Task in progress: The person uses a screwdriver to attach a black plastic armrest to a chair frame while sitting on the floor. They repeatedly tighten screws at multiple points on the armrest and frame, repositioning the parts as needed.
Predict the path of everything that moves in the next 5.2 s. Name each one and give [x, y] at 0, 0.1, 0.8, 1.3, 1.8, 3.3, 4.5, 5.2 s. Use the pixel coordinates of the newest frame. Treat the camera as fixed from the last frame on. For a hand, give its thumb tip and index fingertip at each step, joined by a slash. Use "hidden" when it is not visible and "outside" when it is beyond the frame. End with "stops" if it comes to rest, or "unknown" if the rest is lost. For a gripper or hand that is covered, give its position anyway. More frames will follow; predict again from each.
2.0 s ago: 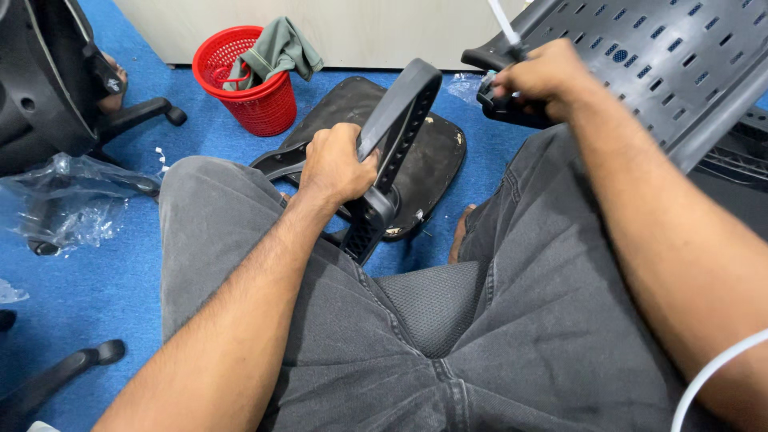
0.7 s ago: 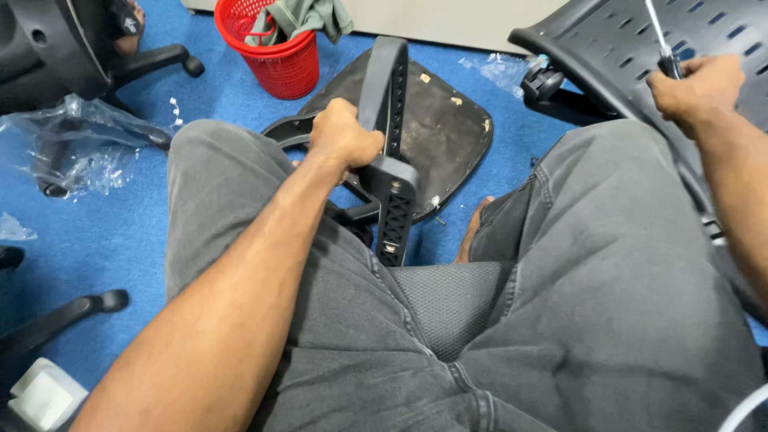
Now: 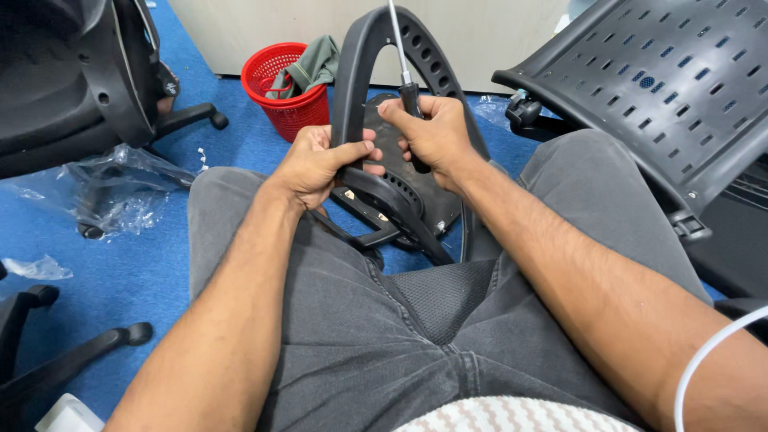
black plastic loop armrest: [352, 96] [354, 97] [371, 109] [379, 120] [381, 141] [403, 128] stops
black-handled screwdriver: [408, 86] [403, 90] [407, 104] [413, 125] [417, 151] [437, 138] [423, 131] [425, 156]
left hand: [367, 145]/[371, 137] [371, 146]/[375, 137] [381, 159]/[382, 157] [384, 171]/[386, 171] [379, 186]/[375, 188] [401, 175]/[395, 179] [394, 179]/[391, 184] [390, 174]/[376, 170]
right hand: [382, 105]/[386, 115] [378, 109]/[380, 116] [385, 121]/[385, 128] [386, 139]/[384, 142] [389, 159]/[384, 156] [407, 142]/[406, 157] [400, 147]/[400, 165] [396, 145]/[402, 159]

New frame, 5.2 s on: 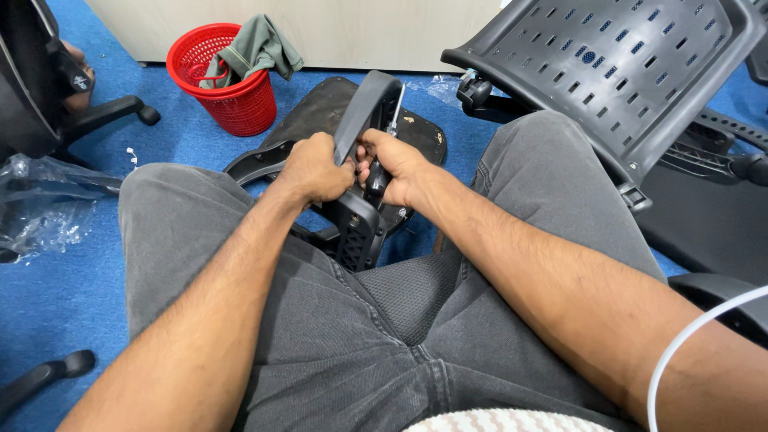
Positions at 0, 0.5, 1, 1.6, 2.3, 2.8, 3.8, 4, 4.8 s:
black plastic loop armrest: [356, 120] [355, 118] [336, 115] [277, 102] [285, 101] [287, 102] [281, 96] [280, 97] [264, 95]
black-handled screwdriver: [386, 144] [379, 170] [406, 124] [390, 115] [374, 114] [375, 116] [368, 121] [372, 115] [361, 106]
small dark screw: hidden hidden hidden hidden [302, 107] [302, 108] [295, 107] [294, 106] [281, 104]
left hand: [351, 165]/[336, 163] [350, 151]/[336, 160] [334, 147]/[309, 127] [294, 124]/[292, 126] [306, 120]/[300, 114] [306, 122]/[301, 117] [300, 122]/[296, 119] [300, 122]/[296, 118] [288, 120]/[282, 112]
right hand: [354, 134]/[362, 149] [358, 135]/[357, 144] [395, 139]/[398, 140] [409, 114]/[411, 120] [393, 113]/[394, 117] [394, 112]/[393, 119] [391, 134]/[399, 126] [387, 123]/[390, 114] [385, 118]/[390, 109]

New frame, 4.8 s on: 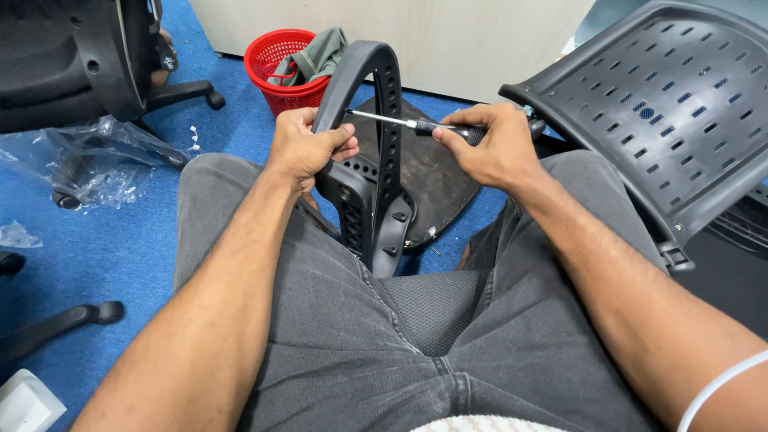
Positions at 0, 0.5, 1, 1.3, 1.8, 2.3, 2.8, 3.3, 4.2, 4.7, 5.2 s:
black plastic loop armrest: [335, 101] [373, 107] [341, 104] [336, 97] [338, 98] [338, 99] [345, 105] [346, 110] [352, 113] [356, 117] [369, 111]
black-handled screwdriver: [420, 125] [406, 138] [434, 127] [435, 116] [426, 121] [423, 125] [433, 129] [428, 131] [427, 140] [430, 147] [437, 140]
small dark screw: [349, 110] [349, 108] [348, 105] [347, 103] [356, 104] [354, 107] [361, 111] [360, 117] [361, 122] [365, 127] [374, 126]
left hand: [351, 126]/[347, 119] [375, 143]/[372, 131] [356, 125]/[351, 121] [349, 118]/[350, 116] [351, 120]/[352, 119] [352, 122]/[352, 117] [359, 126]/[357, 123] [360, 129]/[358, 127] [363, 139]/[358, 128] [366, 144]/[360, 132] [371, 140]/[360, 134]
right hand: [440, 139]/[446, 132] [425, 125]/[433, 135] [451, 132]/[454, 132] [457, 120]/[454, 112] [447, 124]/[445, 119] [443, 128]/[441, 123] [445, 142]/[450, 123] [448, 147]/[458, 137] [445, 142]/[449, 137] [452, 164]/[460, 150] [456, 159]/[464, 137]

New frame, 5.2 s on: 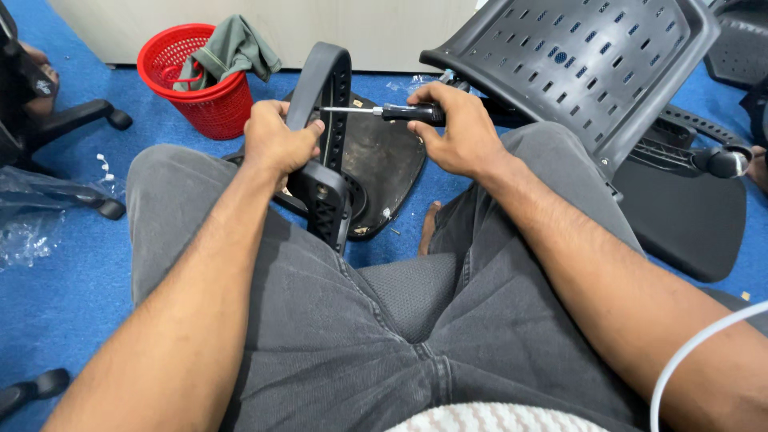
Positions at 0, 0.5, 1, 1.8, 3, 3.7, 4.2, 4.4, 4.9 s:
black plastic loop armrest: [310, 94] [299, 89] [276, 85] [270, 79] [286, 88] [302, 95] [302, 89] [306, 86] [324, 94]
black-handled screwdriver: [386, 112] [380, 105] [366, 101] [365, 92] [373, 113] [381, 119] [383, 122] [387, 127] [398, 141]
small dark screw: [318, 108] [309, 102] [290, 94] [288, 88] hidden hidden hidden hidden hidden
left hand: [318, 124]/[305, 120] [310, 117]/[298, 113] [295, 106]/[289, 107] [291, 97]/[284, 106] [304, 112]/[296, 116] [316, 120]/[313, 119] [316, 116]/[314, 112] [321, 113]/[319, 110] [335, 119]/[334, 116]
right hand: [410, 128]/[413, 104] [399, 104]/[403, 101] [388, 110]/[389, 97] [387, 105]/[391, 88] [382, 110]/[391, 130] [383, 125]/[391, 122] [382, 124]/[394, 135] [387, 119]/[401, 157] [404, 126]/[405, 165]

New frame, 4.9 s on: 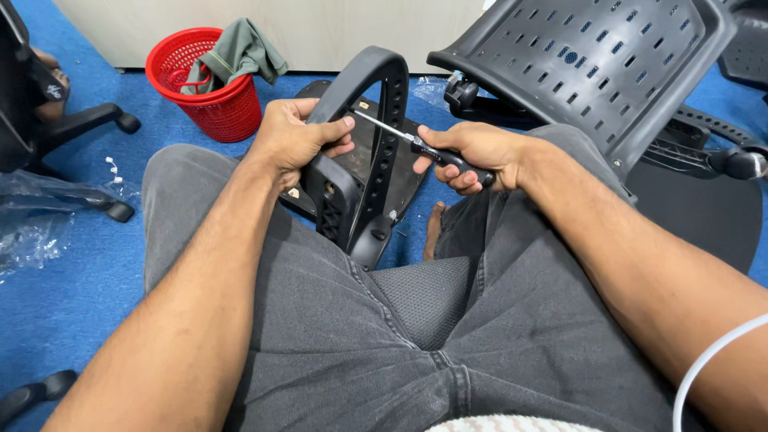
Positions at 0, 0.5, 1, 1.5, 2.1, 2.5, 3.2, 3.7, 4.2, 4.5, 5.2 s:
black plastic loop armrest: [340, 94] [316, 85] [314, 97] [321, 105] [335, 111] [329, 111] [340, 148] [328, 147] [317, 151] [286, 155] [267, 124]
black-handled screwdriver: [416, 144] [403, 121] [397, 128] [433, 104] [573, 67] [566, 85] [438, 68] [393, 128] [393, 129] [392, 138] [322, 92]
left hand: [351, 120]/[350, 117] [337, 113]/[333, 105] [331, 126]/[328, 118] [337, 137]/[321, 125] [357, 138]/[340, 137] [347, 140]/[336, 136] [341, 178]/[330, 160] [338, 173]/[327, 161] [331, 198]/[315, 188] [305, 196]/[296, 189] [295, 172]/[295, 178]
right hand: [423, 129]/[423, 170] [412, 138]/[415, 125] [402, 135]/[411, 153] [430, 123]/[443, 134] [555, 86]/[567, 94] [559, 101]/[584, 96] [421, 81]/[431, 95] [378, 138]/[382, 144] [378, 145]/[383, 150] [377, 154]/[379, 158] [313, 122]/[311, 126]

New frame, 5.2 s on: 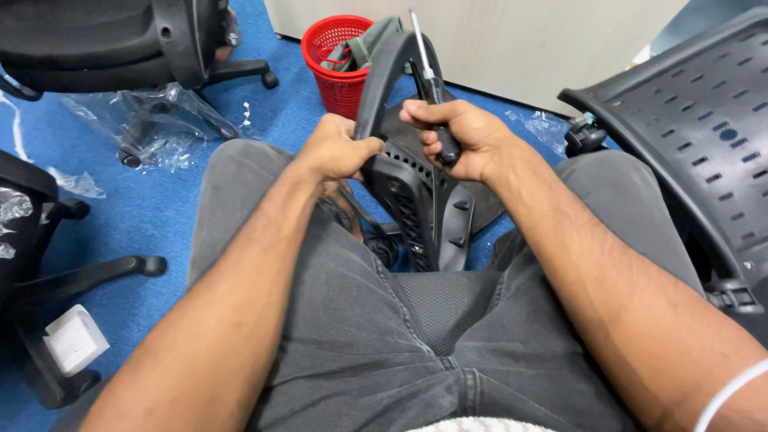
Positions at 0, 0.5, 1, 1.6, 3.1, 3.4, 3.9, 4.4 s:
black plastic loop armrest: [376, 98] [378, 88] [377, 78] [415, 102] [362, 160] [354, 178] [361, 131] [386, 146]
black-handled screwdriver: [431, 84] [428, 102] [431, 91] [470, 81] [368, 182] [381, 151] [461, 61] [454, 68]
left hand: [383, 145]/[381, 151] [389, 128]/[389, 135] [388, 107]/[390, 116] [407, 151]/[398, 158] [355, 130]/[353, 134] [358, 122]/[358, 127] [364, 99]/[396, 83] [401, 116]/[429, 105]
right hand: [414, 107]/[411, 110] [408, 122]/[406, 128] [411, 117]/[409, 117] [453, 74]/[444, 87] [382, 219]/[382, 220] [390, 186]/[384, 186] [434, 75]/[432, 78] [430, 90]/[430, 94]

